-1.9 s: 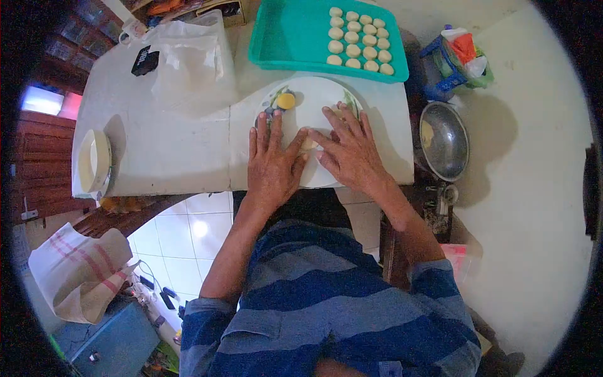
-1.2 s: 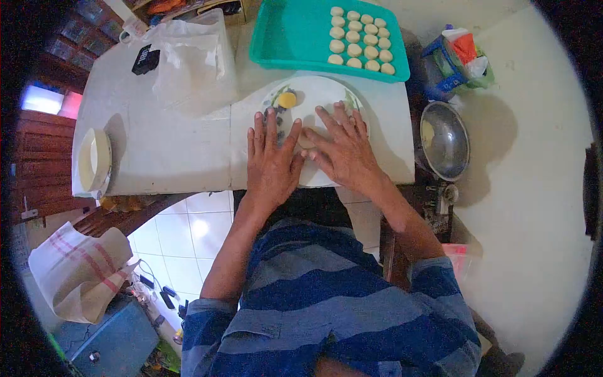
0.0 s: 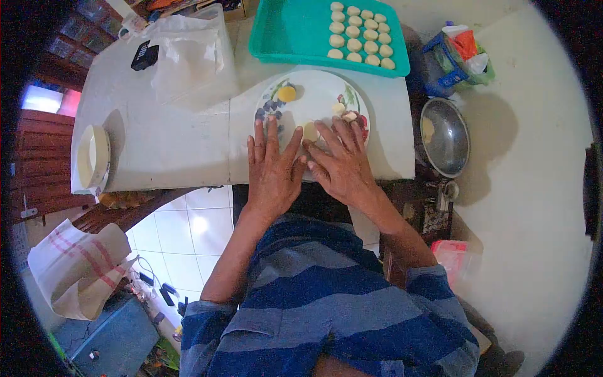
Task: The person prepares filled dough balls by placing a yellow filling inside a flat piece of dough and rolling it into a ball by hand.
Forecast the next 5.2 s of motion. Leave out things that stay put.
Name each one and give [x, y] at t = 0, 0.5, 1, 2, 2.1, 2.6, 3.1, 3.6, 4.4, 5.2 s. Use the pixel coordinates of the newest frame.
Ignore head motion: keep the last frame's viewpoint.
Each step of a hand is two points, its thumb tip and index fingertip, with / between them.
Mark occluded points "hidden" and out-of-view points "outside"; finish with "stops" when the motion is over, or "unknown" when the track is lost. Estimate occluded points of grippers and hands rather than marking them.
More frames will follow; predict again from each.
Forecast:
left hand: [299, 159]/[298, 130] [301, 159]/[303, 132] [300, 153]/[300, 128] [303, 145]/[303, 116] [301, 143]/[299, 114] [301, 150]/[301, 121] [307, 161]/[305, 132] [296, 160]/[292, 130] [302, 166]/[302, 139] [300, 155]/[299, 129]
right hand: [313, 164]/[310, 143] [320, 162]/[316, 140] [323, 154]/[317, 131] [315, 149]/[310, 128] [315, 153]/[307, 129] [320, 145]/[318, 126] [321, 152]/[319, 131] [313, 166]/[310, 146] [323, 160]/[317, 138] [325, 152]/[319, 130]

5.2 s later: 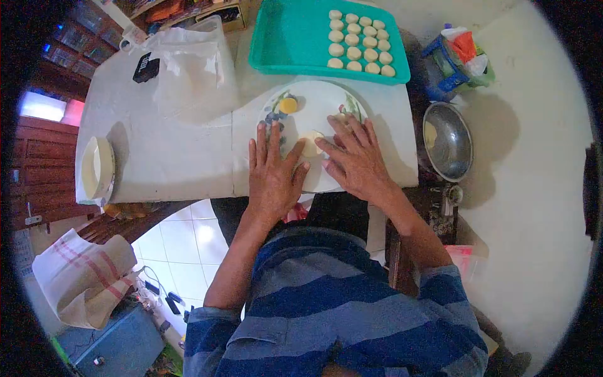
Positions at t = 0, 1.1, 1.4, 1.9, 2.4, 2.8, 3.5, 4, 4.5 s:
left hand: [303, 166]/[301, 141] [308, 163]/[304, 134] [313, 169]/[312, 139] [320, 177]/[316, 148] [311, 179]/[305, 153] [316, 169]/[311, 140] [321, 168]/[320, 141] [320, 169]/[319, 141] [298, 162]/[289, 133]
right hand: [328, 163]/[321, 141] [322, 153]/[315, 133] [328, 155]/[320, 134] [327, 164]/[323, 144] [327, 171]/[323, 152] [328, 164]/[324, 143] [327, 150]/[328, 143] [349, 142]/[352, 132] [314, 127]/[315, 105]

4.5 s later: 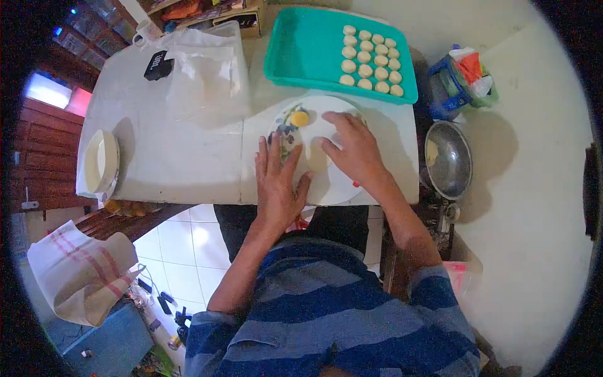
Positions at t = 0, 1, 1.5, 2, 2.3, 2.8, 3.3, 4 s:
yellow filling ball: [299, 118] [320, 156] stops
left hand: [306, 175]/[299, 146] [297, 172]/[291, 148] [297, 167]/[293, 144] [301, 157]/[298, 141] [303, 153]/[301, 142] stops
right hand: [324, 142]/[326, 120] [323, 168]/[316, 149] [321, 168]/[316, 150] [322, 160]/[319, 146] [326, 139]/[321, 132] [318, 142]/[314, 140] [319, 142]/[319, 140] [321, 142]/[319, 139]

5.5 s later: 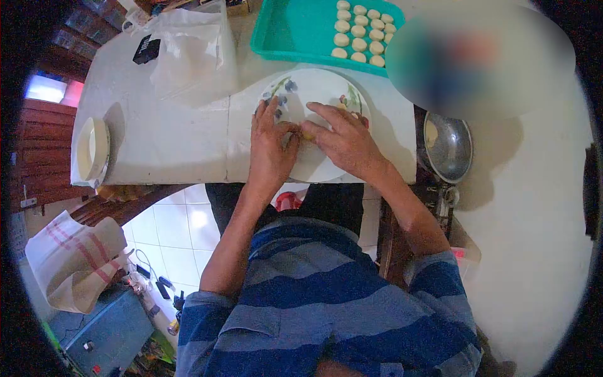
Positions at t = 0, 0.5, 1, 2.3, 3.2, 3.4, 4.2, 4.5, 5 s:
left hand: [295, 136]/[295, 128] [298, 140]/[296, 132] [300, 145]/[297, 135] [308, 140]/[300, 110] [309, 141]/[302, 112] [309, 141]/[302, 113] [299, 145]/[296, 137] [299, 147]/[298, 138] [300, 134]/[296, 122]
right hand: [319, 140]/[310, 128] [320, 143]/[311, 132] [309, 130]/[314, 109] [328, 140]/[321, 120] [326, 155]/[320, 128] [323, 150]/[315, 130] [318, 133]/[315, 113] stops

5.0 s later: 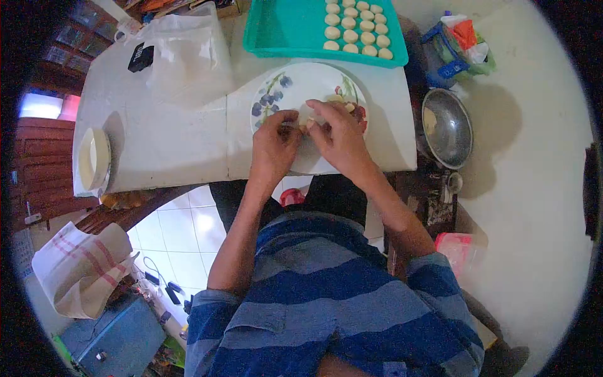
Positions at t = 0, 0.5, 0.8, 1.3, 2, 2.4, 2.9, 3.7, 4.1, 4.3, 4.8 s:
left hand: [298, 127]/[293, 116] [297, 126]/[292, 113] [296, 126]/[294, 110] [299, 129]/[302, 115] [287, 123]/[296, 114] [297, 133]/[301, 121] stops
right hand: [312, 127]/[311, 106] [315, 137]/[313, 110] [308, 135]/[308, 101] [307, 140]/[308, 103] [318, 146]/[321, 133] [318, 139]/[321, 128] [310, 145]/[313, 127] [320, 142]/[320, 113] [316, 144]/[318, 126] [319, 137]/[321, 128] [322, 149]/[321, 123]

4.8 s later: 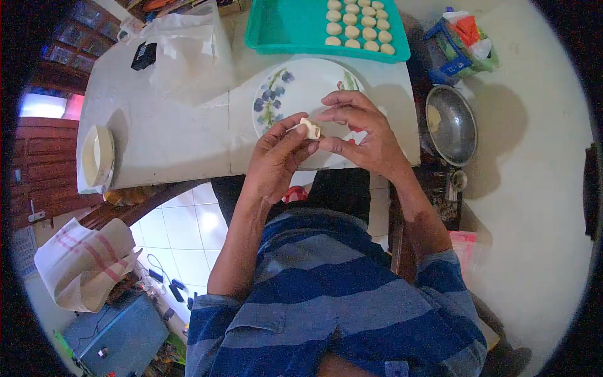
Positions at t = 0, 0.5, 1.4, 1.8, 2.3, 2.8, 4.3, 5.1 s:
right hand: [323, 143]/[322, 117] [323, 134]/[322, 122] [312, 151]/[311, 111] [313, 147]/[311, 108] [313, 138]/[312, 106] [313, 132]/[313, 102] [310, 148]/[313, 114] [348, 125]/[343, 117]

